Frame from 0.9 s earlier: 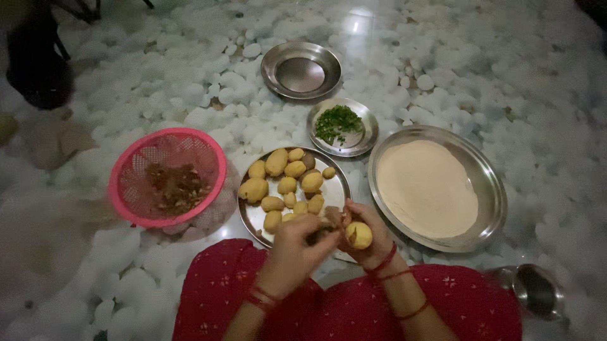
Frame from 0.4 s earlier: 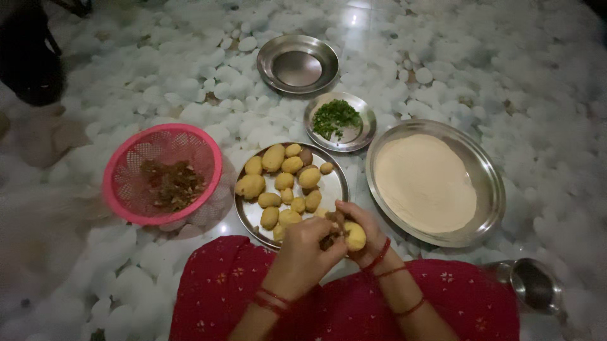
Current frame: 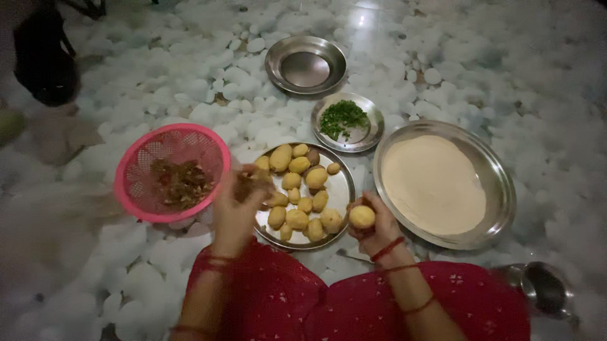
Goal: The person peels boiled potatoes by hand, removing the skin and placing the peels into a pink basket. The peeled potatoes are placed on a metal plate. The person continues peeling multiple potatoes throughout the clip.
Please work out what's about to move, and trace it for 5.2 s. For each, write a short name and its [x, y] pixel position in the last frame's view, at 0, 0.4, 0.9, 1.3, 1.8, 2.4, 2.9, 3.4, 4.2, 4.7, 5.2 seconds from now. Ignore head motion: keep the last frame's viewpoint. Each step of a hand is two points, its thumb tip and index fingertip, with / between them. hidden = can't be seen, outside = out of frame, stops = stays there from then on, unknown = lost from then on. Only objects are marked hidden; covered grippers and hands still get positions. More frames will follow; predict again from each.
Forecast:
peeled oblong potato: [361, 217] [350, 205] [343, 181] stops
small boiled potato: hidden hidden hidden hidden hidden [318, 180] [349, 205] [345, 208] [347, 221] [350, 214] [351, 219]
peeled round potato: [316, 177] [316, 177] [316, 177] [313, 177] [299, 183] stops
bunch of brown potato peel: [252, 184] [176, 173] hidden hidden hidden hidden hidden hidden hidden hidden hidden
left hand: [260, 192]/[258, 176] [186, 166]/[182, 168] [178, 166]/[167, 162] [177, 170]/[164, 166] [174, 168]/[158, 150] [201, 159]/[192, 159] [346, 219]/[337, 212] [346, 220]/[338, 219] [342, 217]/[333, 213] [341, 219]/[329, 220] [316, 208]/[319, 199]
right hand: [366, 190]/[359, 204] [359, 194]/[350, 197] [343, 197]/[343, 194] [320, 179]/[324, 166] [310, 185]/[322, 173] [320, 174]/[316, 174] [360, 203]/[349, 196] [355, 208]/[343, 201] [356, 211]/[341, 207] [358, 209]/[340, 203] [363, 205]/[345, 203]

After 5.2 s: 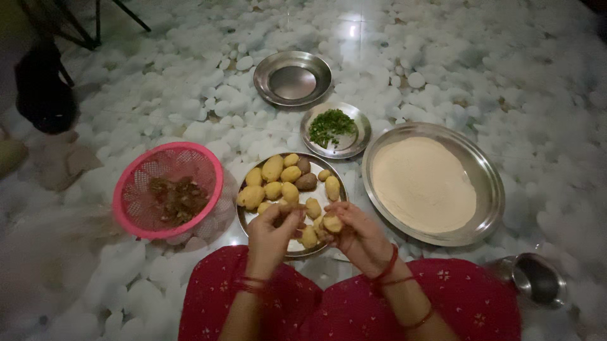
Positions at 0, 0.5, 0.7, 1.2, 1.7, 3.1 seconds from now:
small boiled potato: [332, 224] [332, 213] [332, 213] [329, 212] stops
left hand: [298, 215]/[301, 206] [299, 211]/[307, 224] [299, 205]/[311, 217] [298, 209]/[306, 215] [317, 222]/[317, 225] [312, 219]/[311, 221]

